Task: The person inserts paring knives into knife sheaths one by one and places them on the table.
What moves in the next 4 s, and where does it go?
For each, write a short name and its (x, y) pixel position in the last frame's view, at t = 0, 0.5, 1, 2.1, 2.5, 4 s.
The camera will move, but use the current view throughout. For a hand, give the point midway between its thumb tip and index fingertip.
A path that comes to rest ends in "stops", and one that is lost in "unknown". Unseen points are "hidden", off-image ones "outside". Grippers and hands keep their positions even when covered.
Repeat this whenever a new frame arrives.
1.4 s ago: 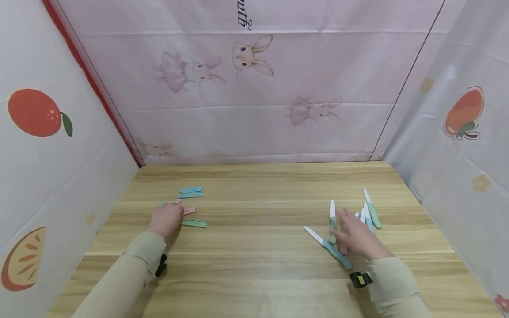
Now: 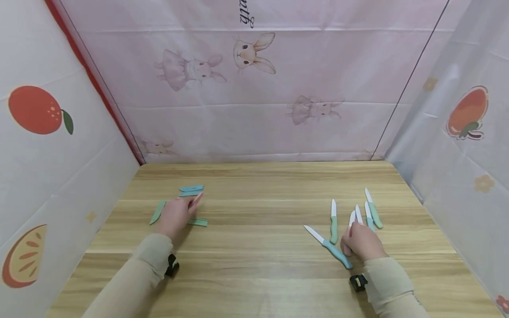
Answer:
pink knife sheath: (196, 200) (207, 200) (219, 203) (250, 212) (256, 214) (257, 215)
pink-handled paring knife: (350, 226) (352, 225) (358, 210) (313, 206) (305, 208) (299, 212)
left hand: (193, 205) (208, 202) (221, 203) (248, 208) (255, 210) (257, 210)
right hand: (345, 243) (351, 231) (362, 209) (326, 202) (316, 204) (308, 207)

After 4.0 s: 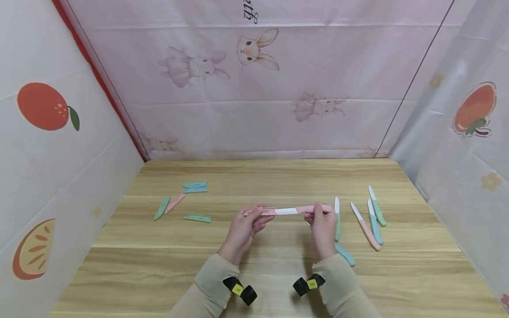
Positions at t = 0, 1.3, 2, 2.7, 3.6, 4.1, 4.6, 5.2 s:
pink knife sheath: (260, 212) (262, 210) (263, 210) (265, 211) (267, 212) (269, 213) (270, 203) (262, 192)
pink-handled paring knife: (302, 209) (299, 209) (297, 209) (297, 210) (296, 211) (292, 212) (289, 201) (281, 191)
left hand: (260, 206) (262, 205) (263, 205) (264, 205) (267, 207) (270, 208) (256, 201) (247, 192)
right hand: (311, 204) (309, 205) (307, 205) (306, 206) (305, 207) (303, 208) (307, 198) (300, 193)

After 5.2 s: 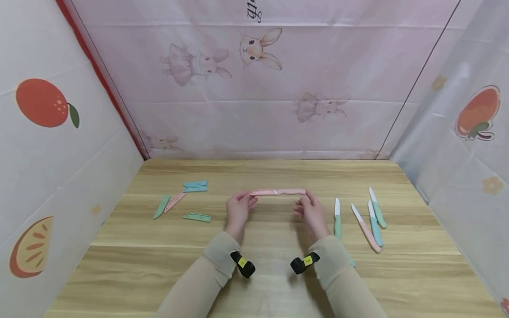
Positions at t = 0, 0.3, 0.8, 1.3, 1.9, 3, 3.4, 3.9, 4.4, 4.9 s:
pink knife sheath: (175, 201) (175, 201) (175, 201) (175, 201) hidden (179, 199) (181, 200) (195, 193) (213, 200) (240, 207)
pink-handled paring knife: (365, 228) (365, 228) (365, 228) (365, 228) (365, 228) (365, 227) (365, 228) (363, 230) (376, 220) (376, 213)
left hand: (247, 193) (246, 196) (244, 199) (243, 199) (184, 191) (171, 205) (173, 203) (191, 194) (208, 196) (234, 201)
right hand: (301, 194) (296, 200) (287, 205) (294, 202) (315, 207) (368, 233) (367, 240) (369, 244) (384, 225) (395, 211)

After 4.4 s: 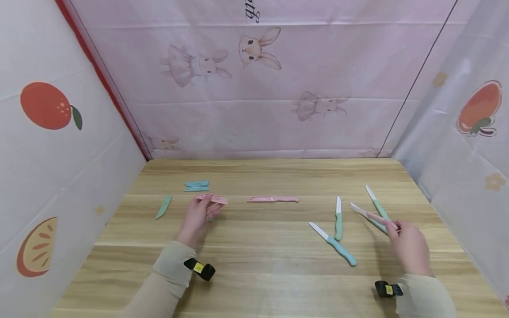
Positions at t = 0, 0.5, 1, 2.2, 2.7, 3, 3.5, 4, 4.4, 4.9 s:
pink knife sheath: (213, 200) (240, 206) (254, 211) (260, 214) stops
pink-handled paring knife: (377, 218) (377, 211) (336, 212) (305, 214) (300, 215) (299, 215) (298, 216) stops
left hand: (209, 195) (235, 200) (249, 206) (255, 209) stops
right hand: (385, 223) (395, 209) (352, 206) (320, 206) (316, 207) (315, 207) (314, 208) stops

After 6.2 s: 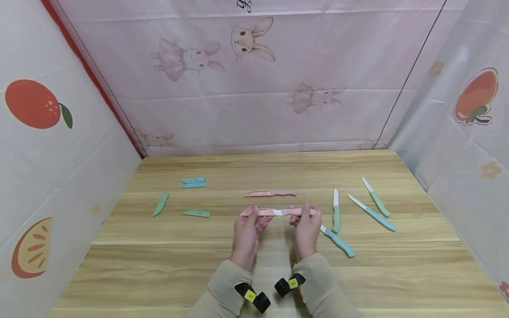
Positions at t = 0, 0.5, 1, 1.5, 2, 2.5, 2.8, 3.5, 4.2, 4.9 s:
pink knife sheath: (259, 212) (260, 212) (260, 212) (260, 212) (261, 212) (262, 213) (262, 213) (263, 210) (260, 201) (259, 194)
pink-handled paring knife: (288, 211) (287, 211) (287, 212) (286, 212) (285, 212) (285, 213) (285, 213) (285, 209) (282, 201) (280, 193)
left hand: (254, 207) (254, 207) (255, 207) (255, 207) (255, 207) (256, 208) (257, 208) (257, 205) (243, 200) (242, 197)

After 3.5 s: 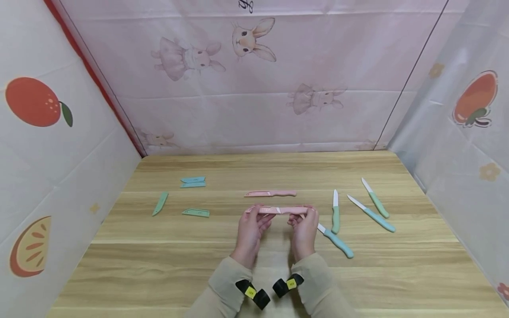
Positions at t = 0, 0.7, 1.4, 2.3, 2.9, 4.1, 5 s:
pink knife sheath: (263, 210) (260, 201) (259, 194) (257, 200) stops
pink-handled paring knife: (285, 209) (282, 201) (280, 193) (277, 199) stops
left hand: (257, 205) (243, 200) (242, 197) (244, 206) (244, 206) (222, 201) (173, 203)
right hand: (302, 207) (305, 200) (299, 195) (289, 202) (289, 201) (293, 200) (309, 204)

